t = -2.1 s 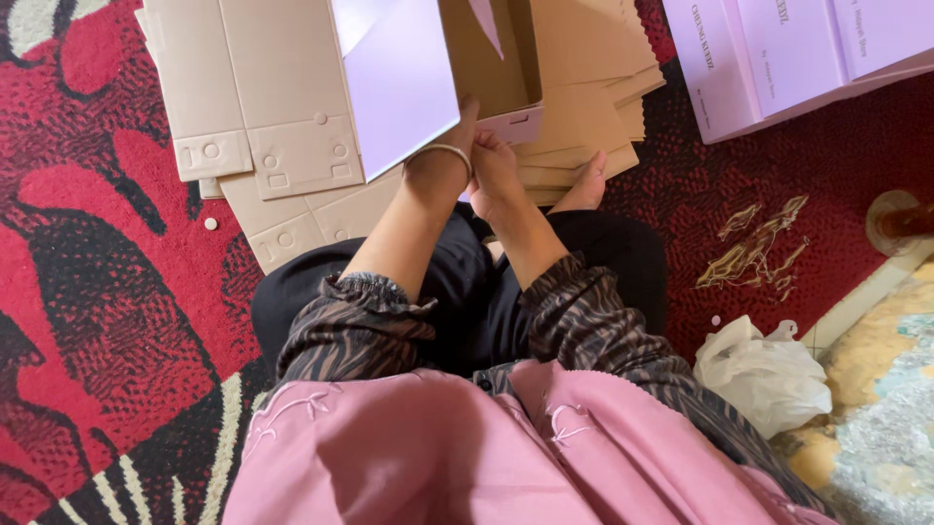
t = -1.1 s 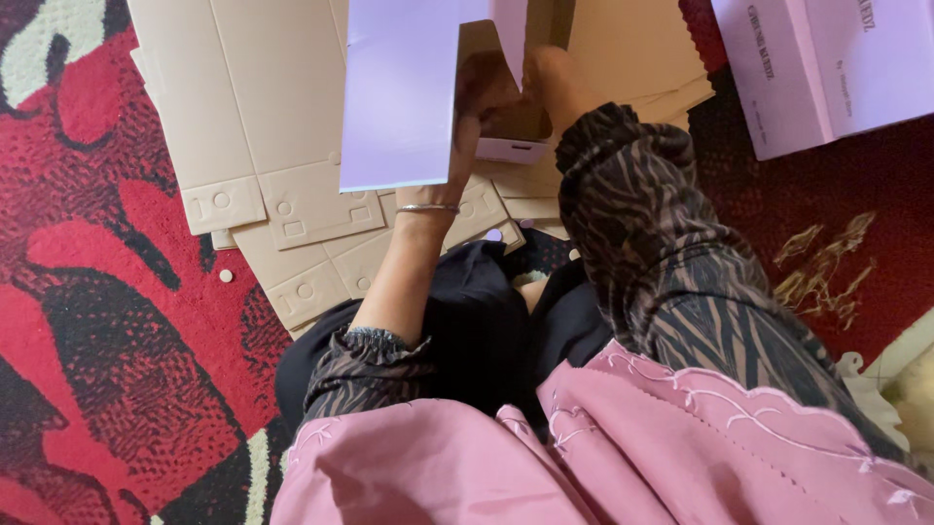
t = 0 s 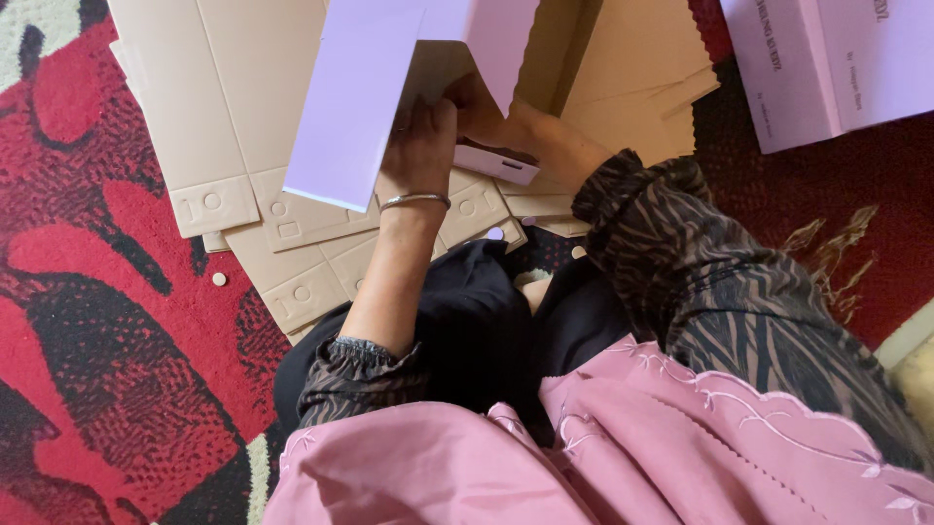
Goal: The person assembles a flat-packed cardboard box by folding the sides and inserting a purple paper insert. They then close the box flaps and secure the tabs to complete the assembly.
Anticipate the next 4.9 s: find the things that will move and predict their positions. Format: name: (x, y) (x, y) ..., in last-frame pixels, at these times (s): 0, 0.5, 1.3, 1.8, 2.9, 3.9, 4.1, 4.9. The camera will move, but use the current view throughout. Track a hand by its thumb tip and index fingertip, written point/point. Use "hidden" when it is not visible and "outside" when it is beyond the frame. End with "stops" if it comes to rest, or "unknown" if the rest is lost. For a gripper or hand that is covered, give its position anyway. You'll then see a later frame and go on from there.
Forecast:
lilac cardboard box: (455, 76) (453, 77) (464, 78) (458, 74) (477, 51) outside (455, 34) (430, 68)
left hand: (431, 122)/(433, 119) (427, 111)/(430, 117) (441, 128)/(442, 124) (441, 124)/(442, 127) (488, 168)/(493, 149) (394, 129)/(275, 90) (202, 94)/(78, 77) (167, 120)/(182, 69)
right hand: (482, 124)/(489, 120) (444, 123)/(449, 119) (499, 147)/(507, 137) (464, 141)/(453, 126) (485, 141)/(475, 102) (587, 80)/(588, 73) (688, 50)/(649, 12) outside

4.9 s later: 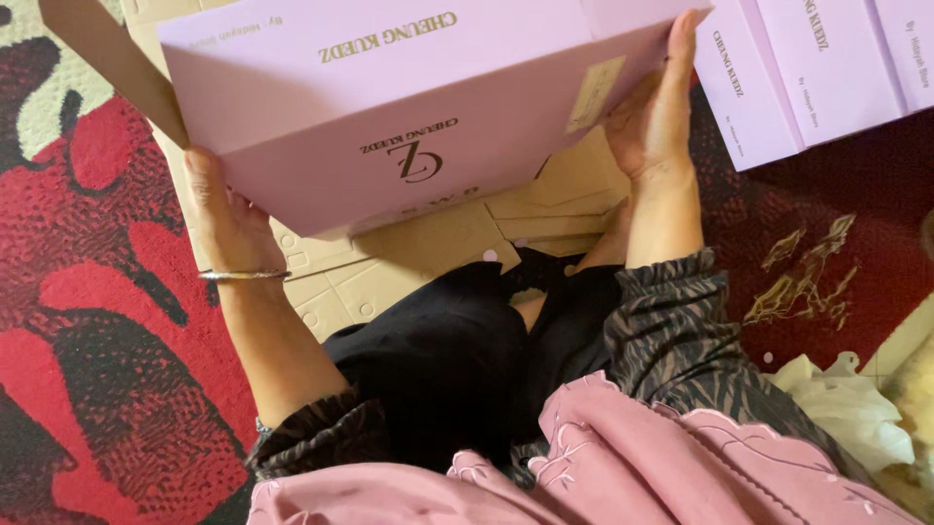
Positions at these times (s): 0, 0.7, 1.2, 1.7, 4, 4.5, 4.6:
lilac cardboard box: (423, 109) (442, 107) (451, 98) (454, 105) (452, 83) (382, 125) (372, 124)
left hand: (190, 165)/(202, 121) (179, 165)/(196, 148) (188, 195)/(174, 193) (192, 202)/(180, 205) (291, 141)/(243, 86) (215, 177)/(182, 114) (205, 180)/(175, 118)
right hand: (691, 37)/(645, 5) (741, 20)/outside (752, 16)/outside (353, 55)/(413, 50) outside (652, 66)/(590, 53) (648, 65)/(588, 49)

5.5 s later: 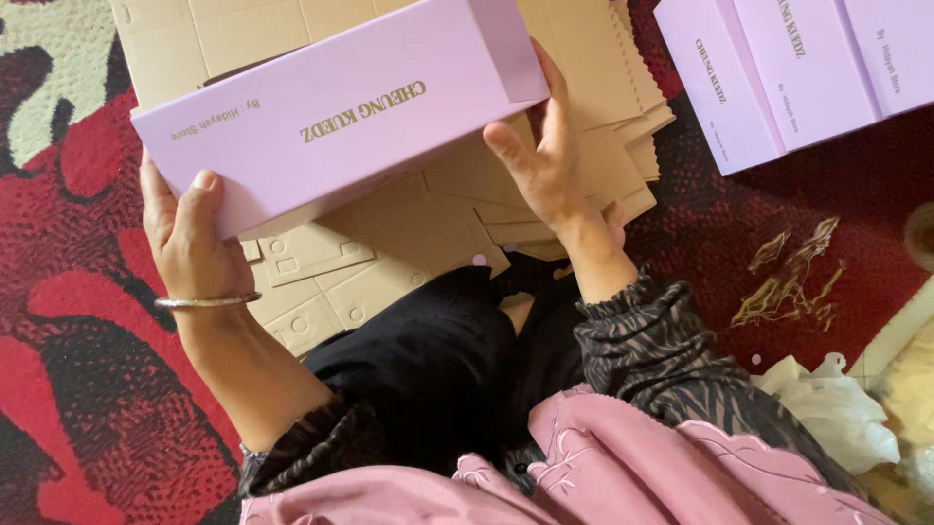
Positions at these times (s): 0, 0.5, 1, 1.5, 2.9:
lilac cardboard box: (347, 120) (349, 111) (367, 92) (404, 87) (351, 105)
left hand: (209, 181)/(164, 120) (217, 176)/(159, 120) (287, 139)/(162, 158) (449, 200)/(398, 138) (241, 136)/(201, 118)
right hand: (511, 131)/(531, 51) (515, 120)/(553, 19) (487, 138)/(555, 24) (419, 218)/(483, 109) (409, 157)/(344, 51)

